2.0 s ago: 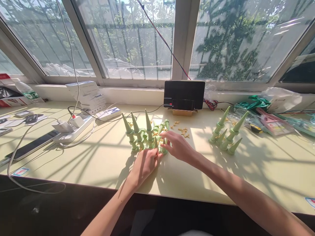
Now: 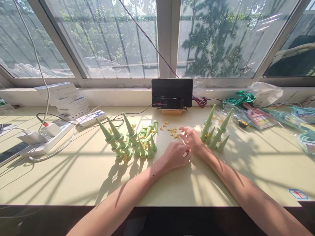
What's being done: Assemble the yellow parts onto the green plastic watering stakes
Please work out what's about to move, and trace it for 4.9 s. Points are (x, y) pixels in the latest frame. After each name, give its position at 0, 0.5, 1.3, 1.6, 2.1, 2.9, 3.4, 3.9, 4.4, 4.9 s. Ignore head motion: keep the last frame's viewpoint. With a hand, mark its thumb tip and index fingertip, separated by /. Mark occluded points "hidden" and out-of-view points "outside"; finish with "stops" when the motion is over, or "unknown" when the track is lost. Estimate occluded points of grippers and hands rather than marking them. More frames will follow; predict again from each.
pile of green watering stakes: (149, 131) (149, 131) (149, 131) (149, 131) (149, 131) (149, 131) (147, 137) (155, 137) (160, 137) (161, 135)
left hand: (189, 152)/(186, 158) (185, 147)/(184, 152) (177, 138)/(176, 132) (178, 137)/(181, 137) (177, 145)/(180, 145) (180, 150)/(181, 151) (181, 149)/(182, 151) (182, 149)/(183, 152) (181, 148)/(179, 145) (182, 149)/(178, 145)
right hand: (180, 134)/(178, 131) (180, 138)/(177, 137) (180, 129)/(180, 136) (180, 131)/(179, 137) (169, 124)/(168, 126) unknown

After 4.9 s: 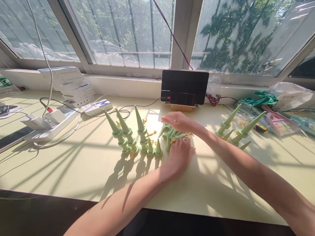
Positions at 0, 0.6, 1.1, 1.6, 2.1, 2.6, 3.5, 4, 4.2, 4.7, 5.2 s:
green plastic watering stake: (168, 144) (167, 145) (156, 124) (136, 139) (134, 142) (138, 142) (138, 138) stops
left hand: (192, 149)/(187, 144) (192, 148)/(189, 141) (193, 149)/(189, 146) (190, 148)/(192, 147) (191, 148)/(194, 144) (192, 147)/(195, 142) (185, 148)/(188, 149) (188, 142)/(189, 146) (184, 138)/(185, 139) (176, 138)/(176, 140) (180, 134)/(179, 136)
right hand: (162, 121)/(163, 126) (165, 141)/(167, 142) (155, 115)/(158, 121) (145, 128)/(138, 124) (170, 142)/(158, 132) (145, 135)/(144, 132) (177, 119)/(174, 121) (191, 126)/(186, 125) (192, 130)/(187, 128) (187, 136)/(184, 135) (185, 138)/(185, 140)

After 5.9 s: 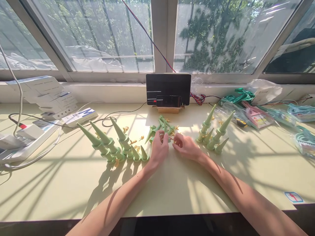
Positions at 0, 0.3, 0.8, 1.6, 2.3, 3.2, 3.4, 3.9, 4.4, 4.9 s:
green plastic watering stake: (166, 136) (167, 132) (168, 131) (170, 135) (172, 132) (171, 134) (171, 134) (170, 133) (172, 133) (175, 133)
small yellow valve: (174, 142) (176, 138) (178, 133) (179, 138) (177, 136) (176, 137) (176, 137) (176, 136) (176, 138) (177, 141)
left hand: (168, 133)/(167, 134) (168, 131)/(170, 137) (168, 129)/(171, 139) (177, 138)/(177, 136) (178, 138)/(179, 137) (173, 135)/(174, 143) (173, 135)/(174, 142) (173, 135)/(174, 136) stops
right hand: (175, 145)/(176, 144) (176, 139)/(178, 139) (180, 135)/(180, 134) (182, 137)/(181, 135) (181, 135)/(180, 136) (179, 137)/(177, 138) (179, 138)/(178, 134) (177, 137)/(176, 135) (177, 137)/(179, 146) (177, 136)/(179, 144)

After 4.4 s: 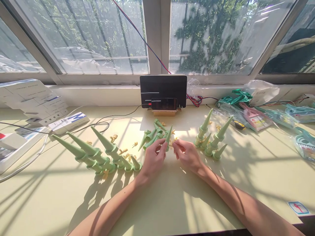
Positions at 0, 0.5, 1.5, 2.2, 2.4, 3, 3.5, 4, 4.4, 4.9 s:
left hand: (168, 143)/(170, 141) (169, 144)/(171, 141) (171, 145)/(171, 142) (170, 145)/(172, 142) (170, 145)/(172, 142) (170, 145)/(173, 144) (170, 146)/(173, 142) (171, 145)/(173, 144) (171, 146)/(174, 145) (171, 143)/(173, 148)
right hand: (173, 144)/(175, 153) (172, 143)/(175, 152) (172, 144)/(176, 154) (174, 145)/(175, 155) (173, 145)/(177, 156) (174, 146)/(176, 155) (172, 144)/(177, 155) (174, 146)/(176, 156) (173, 145)/(176, 157) (171, 148)/(172, 147)

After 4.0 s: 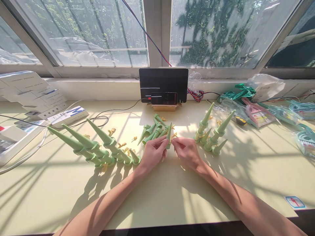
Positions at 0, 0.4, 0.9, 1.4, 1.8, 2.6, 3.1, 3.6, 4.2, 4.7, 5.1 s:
green plastic watering stake: (169, 136) (170, 136) (167, 137) (169, 138) (168, 138) (164, 147) (165, 154) (160, 153) stops
small yellow valve: (172, 142) (172, 142) (171, 142) (172, 143) (171, 143) (171, 150) (171, 154) stops
small yellow valve: (135, 138) (135, 138) (135, 138) (135, 138) (135, 138) (135, 138) (135, 138) (135, 138) (135, 138) (132, 137) (142, 127)
left hand: (170, 140)/(172, 138) (170, 140)/(173, 140) (170, 138)/(172, 143) (171, 140)/(171, 150) (171, 139)/(170, 149) (167, 146)/(165, 137) (165, 144)/(166, 143) (183, 173)/(174, 182) (181, 178)/(187, 178) (179, 177)/(182, 181) (183, 176)/(178, 181)
right hand: (173, 141)/(175, 151) (172, 140)/(175, 152) (169, 142)/(171, 142) (170, 143)/(172, 146) (169, 143)/(172, 146) (175, 134)/(175, 140) (176, 135)/(175, 140) (177, 135)/(175, 136) (137, 133)/(135, 135) (137, 135)/(136, 137) (145, 128)/(145, 132)

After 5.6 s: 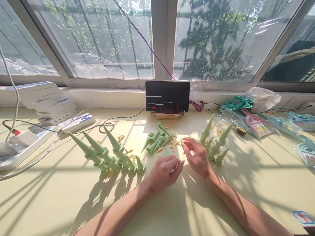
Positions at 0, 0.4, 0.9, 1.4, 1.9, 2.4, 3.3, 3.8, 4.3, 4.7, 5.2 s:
green plastic watering stake: (166, 153) (166, 153) (166, 153) (166, 153) (166, 153) (166, 153) (171, 157) (170, 147) (167, 143) stops
small yellow valve: (174, 163) (174, 163) (174, 163) (174, 163) (174, 163) (174, 163) (174, 157) (174, 154) (172, 149) stops
small yellow valve: (180, 143) (176, 148) (174, 151) (175, 151) (175, 150) (177, 146) stops
left hand: (180, 162)/(176, 172) (170, 147)/(169, 149) (171, 148)/(172, 153) (175, 152)/(175, 156) (175, 152)/(177, 155) (171, 149)/(170, 153) (174, 158)/(175, 154) (171, 150)/(171, 145) (169, 144)/(168, 147) stops
right hand: (183, 145)/(182, 141) (179, 151)/(176, 150) (177, 154)/(175, 153) (177, 154)/(174, 152) (178, 154)/(175, 152) (178, 151)/(177, 150) (180, 147)/(179, 147) (181, 146)/(180, 145) (181, 149)/(177, 148) stops

